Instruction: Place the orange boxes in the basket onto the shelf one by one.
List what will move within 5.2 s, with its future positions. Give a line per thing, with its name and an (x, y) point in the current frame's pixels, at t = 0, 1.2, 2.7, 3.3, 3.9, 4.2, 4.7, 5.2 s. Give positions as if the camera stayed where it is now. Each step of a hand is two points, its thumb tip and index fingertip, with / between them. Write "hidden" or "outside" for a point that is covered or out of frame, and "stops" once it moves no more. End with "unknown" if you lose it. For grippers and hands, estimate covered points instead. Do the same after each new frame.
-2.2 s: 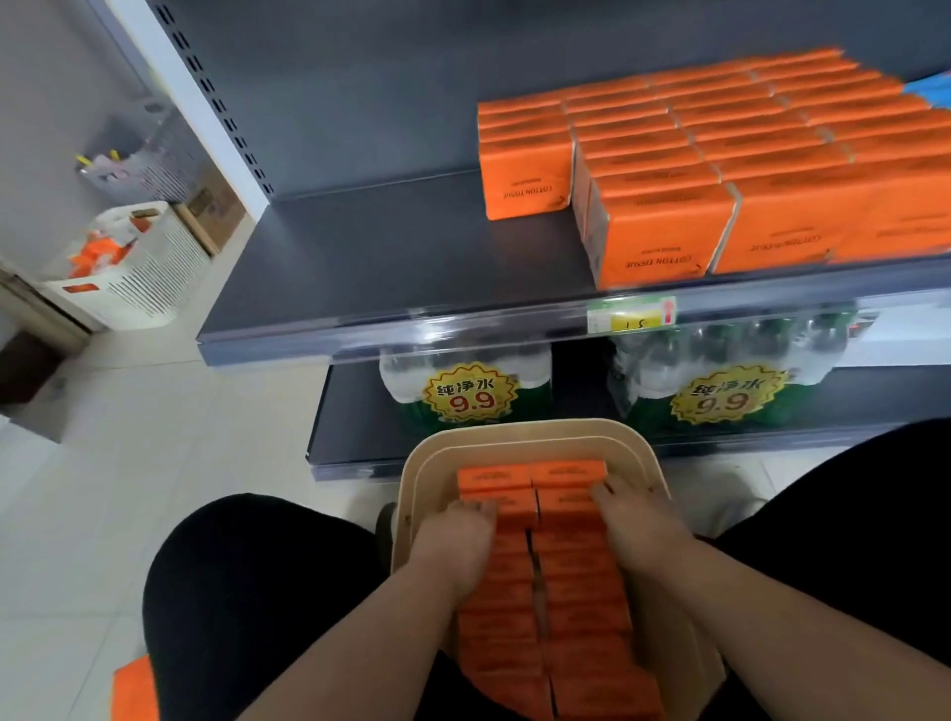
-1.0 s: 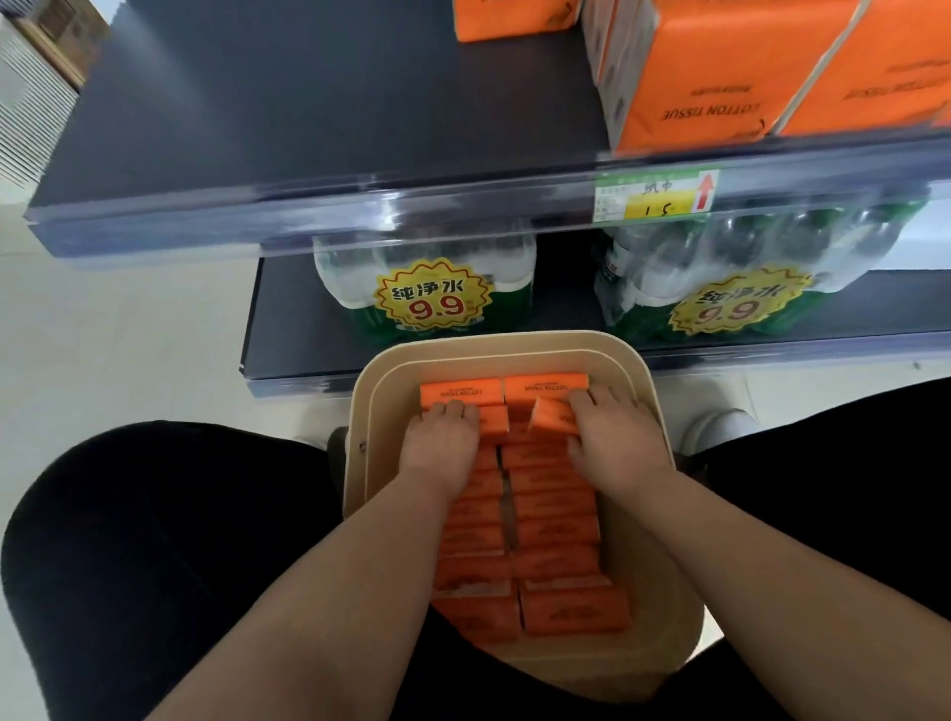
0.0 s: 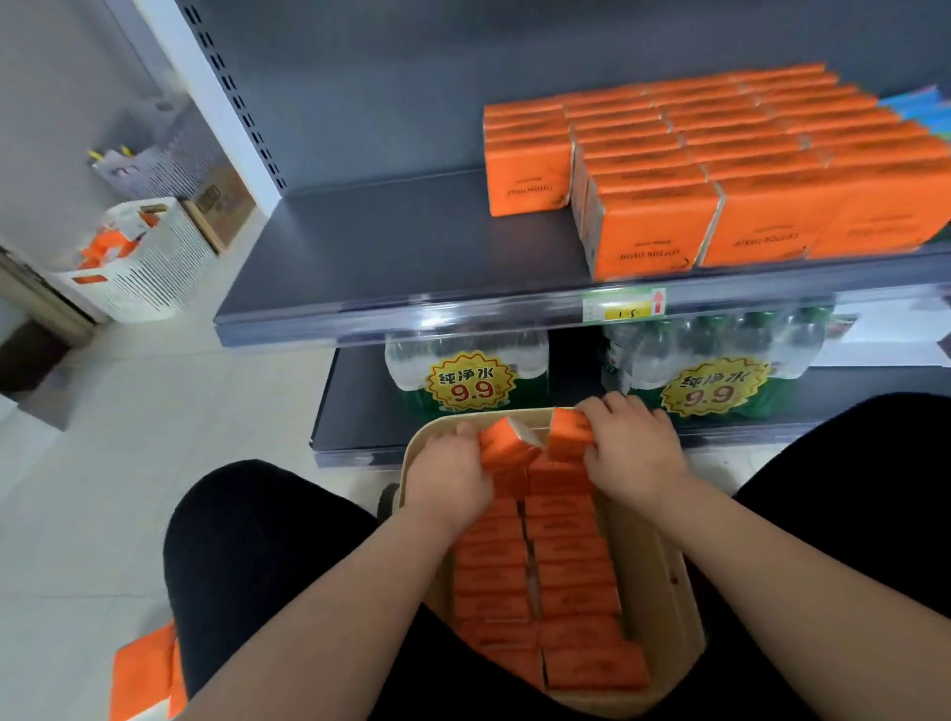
orange tissue pack: (498, 447) (537, 180) (529, 159) stops
orange tissue pack: (576, 433) (649, 134) (523, 209) (530, 197) stops
orange tissue pack: (559, 474) (559, 474) (559, 474) (559, 474) (559, 474) (553, 490) (570, 506) (561, 495)
left hand: (476, 465)/(476, 439) (503, 166)/(517, 141) (454, 210)/(466, 166) (490, 420)/(509, 384) (494, 487)/(500, 471) (490, 484)/(498, 465) (494, 475)/(499, 454) (498, 476)/(508, 457)
right hand: (588, 439)/(576, 402) (684, 102)/(653, 44) (557, 184)/(520, 141) (582, 436)/(555, 399) (556, 465)/(539, 441) (563, 474)/(549, 465) (581, 498)/(567, 480) (572, 490)/(556, 474)

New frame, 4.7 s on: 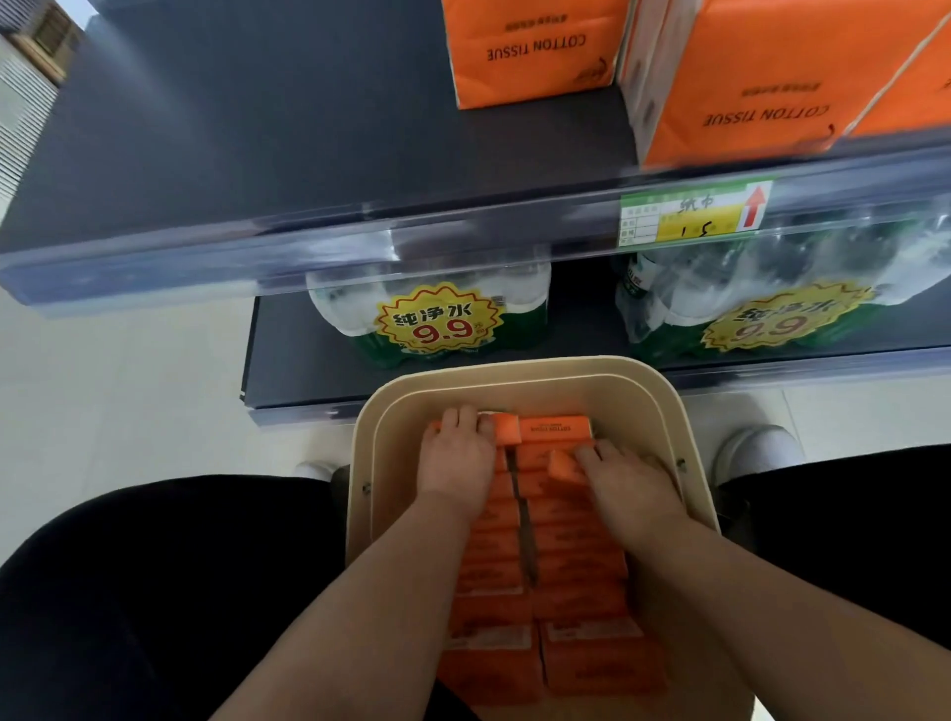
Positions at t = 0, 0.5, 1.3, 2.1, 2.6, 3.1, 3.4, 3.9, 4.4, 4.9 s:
orange tissue pack: (487, 428) (494, 442) (470, 194) (572, 32) (551, 0) outside stops
orange tissue pack: (572, 467) (562, 460) (692, 276) (704, 230) (488, 54) (516, 103) (515, 101) (539, 83) stops
left hand: (477, 443)/(484, 412) (483, 453)/(495, 423) (400, 199)/(405, 86) outside (272, 25)/outside (336, 117)/(342, 27) (361, 117)/(368, 31) (425, 341)/(455, 288) (464, 509)/(483, 482) (477, 533)/(494, 504)
right hand: (590, 471)/(570, 444) (579, 468)/(558, 441) (775, 296)/(727, 174) (776, 228)/(733, 113) (552, 14)/outside (591, 50)/outside (608, 69)/outside (584, 352)/(547, 280) (580, 538)/(560, 495) (603, 658)/(560, 581)

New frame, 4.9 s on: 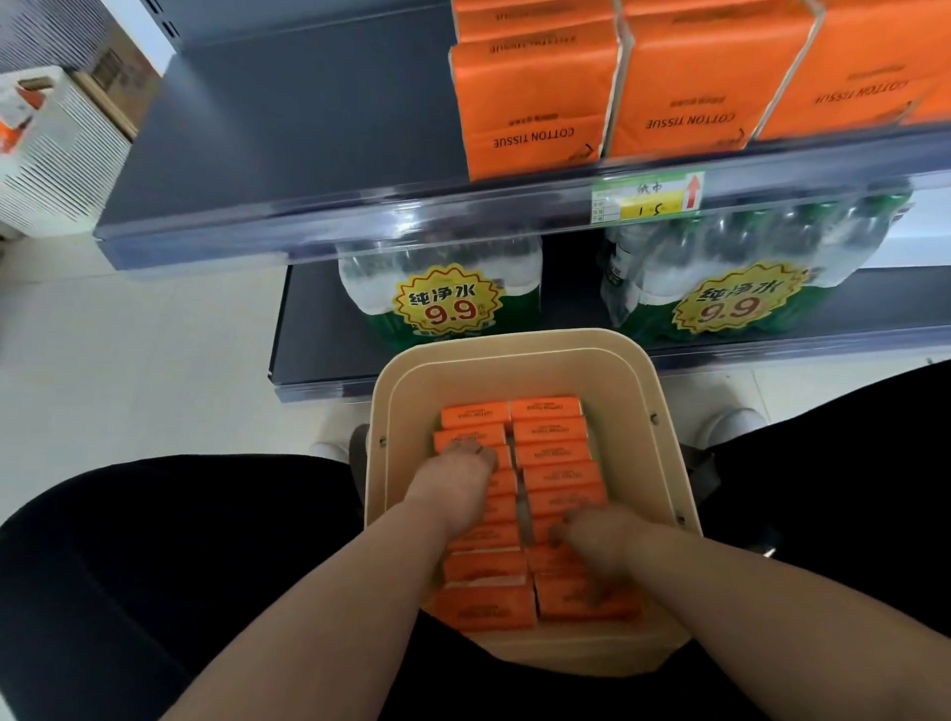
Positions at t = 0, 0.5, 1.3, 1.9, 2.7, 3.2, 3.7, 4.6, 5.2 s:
orange tissue pack: (484, 607) (496, 605) (490, 474) (373, 146) outside outside outside stops
orange tissue pack: (585, 598) (557, 488) (548, 444) (540, 99) outside outside outside outside outside
left hand: (479, 478)/(494, 457) (500, 599)/(498, 558) (481, 487)/(480, 456) (332, 140)/(293, 95) outside outside outside outside (439, 285)/(448, 243)
right hand: (589, 589)/(552, 531) (573, 497)/(552, 461) (574, 450)/(541, 413) (591, 116)/outside outside outside outside outside (544, 331)/(505, 288)

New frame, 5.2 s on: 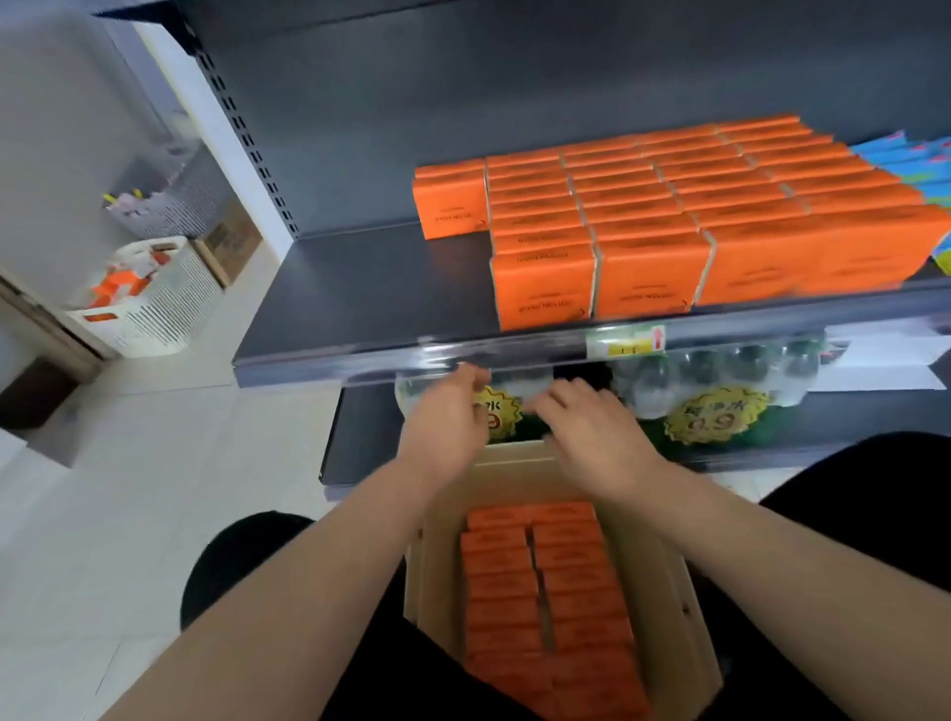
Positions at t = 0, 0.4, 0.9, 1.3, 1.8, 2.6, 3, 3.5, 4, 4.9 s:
orange tissue pack: (495, 540) (495, 540) (495, 540) (495, 540) (495, 540) (495, 540) (495, 540) (495, 540) (495, 540) (512, 530)
orange tissue pack: (569, 553) (569, 553) (569, 553) (558, 552) (562, 548) (558, 546) (556, 550) (552, 549) (572, 530) (555, 522)
left hand: (480, 402)/(486, 373) (510, 542)/(507, 537) (508, 560)/(511, 554) (494, 559)/(500, 554) (503, 554)/(504, 543) (496, 552)/(499, 543) (490, 551)/(492, 541) (491, 560)/(493, 552) (495, 568)/(503, 574) (490, 519)/(496, 523)
right hand: (555, 436)/(526, 404) (596, 544)/(586, 531) (586, 598)/(578, 580) (589, 590)/(587, 583) (589, 538)/(575, 542) (568, 522)/(563, 527) (558, 550)/(554, 531) (562, 566)/(536, 527) (585, 540)/(568, 497) (579, 526)/(560, 496)

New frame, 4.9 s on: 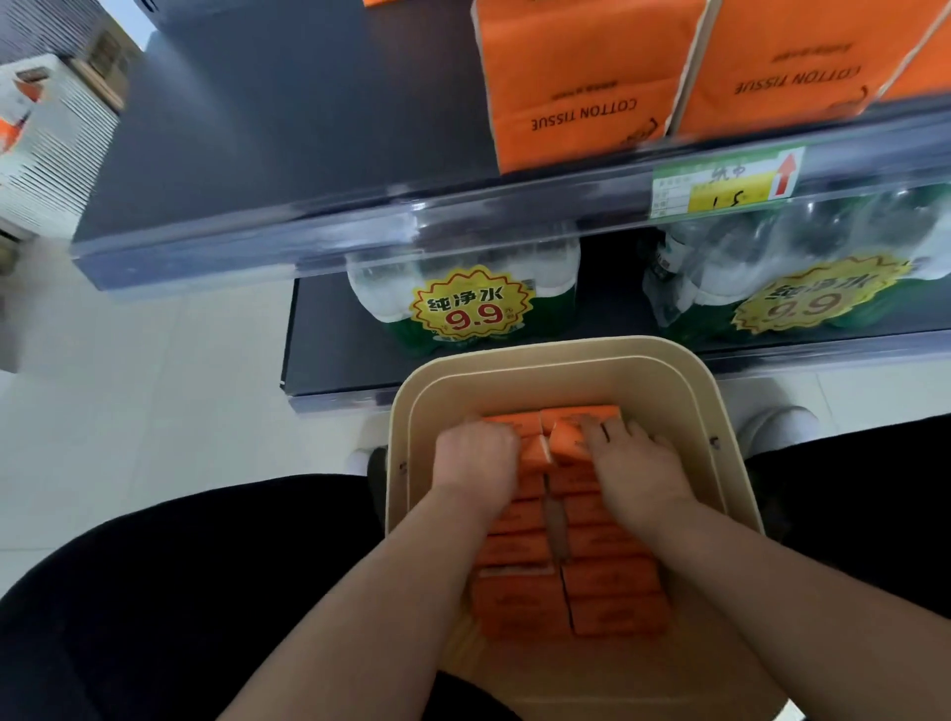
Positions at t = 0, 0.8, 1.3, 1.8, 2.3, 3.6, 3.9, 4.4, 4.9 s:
orange tissue pack: (520, 452) (520, 420) (493, 331) (357, 26) outside outside stops
orange tissue pack: (575, 440) (584, 427) (624, 337) outside outside outside outside outside (402, 10)
left hand: (492, 445)/(499, 446) (514, 446)/(492, 426) (453, 368)/(446, 311) outside outside outside (233, 13)/outside outside (454, 316)/(475, 273)
right hand: (608, 449)/(583, 409) (615, 443)/(592, 403) (680, 379)/(656, 274) outside outside outside outside outside (608, 398)/(565, 338)

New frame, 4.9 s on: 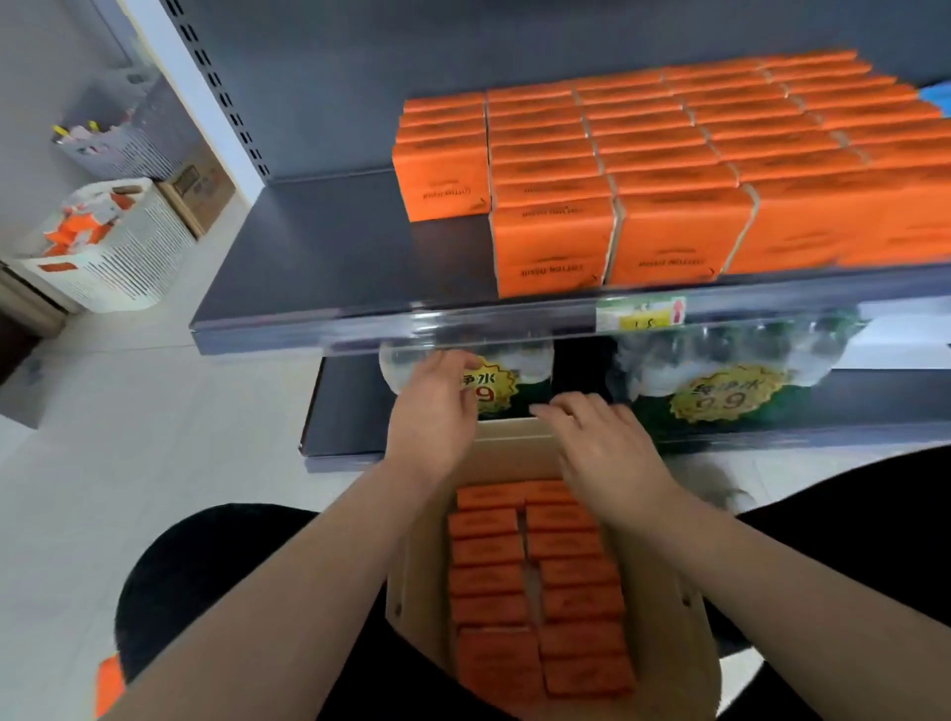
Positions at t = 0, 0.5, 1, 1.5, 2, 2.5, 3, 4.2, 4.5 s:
orange tissue pack: (483, 522) (483, 522) (483, 522) (493, 522) (492, 523) (499, 526) (504, 493) (436, 186) (457, 183)
orange tissue pack: (560, 517) (560, 517) (544, 517) (546, 510) (546, 522) (558, 525) (551, 509) (565, 137) (563, 138)
left hand: (464, 386)/(480, 359) (493, 516)/(497, 496) (480, 528)/(483, 514) (475, 530)/(482, 518) (475, 521)/(482, 514) (485, 507)/(487, 504) (490, 499)/(486, 477) (404, 179)/(409, 147) (424, 168)/(450, 140)
right hand: (570, 454)/(539, 408) (571, 518)/(557, 505) (553, 502)/(543, 492) (563, 491)/(551, 486) (562, 514)/(541, 482) (576, 527)/(551, 490) (569, 502)/(550, 474) (619, 121)/(563, 44) (617, 115)/(561, 39)

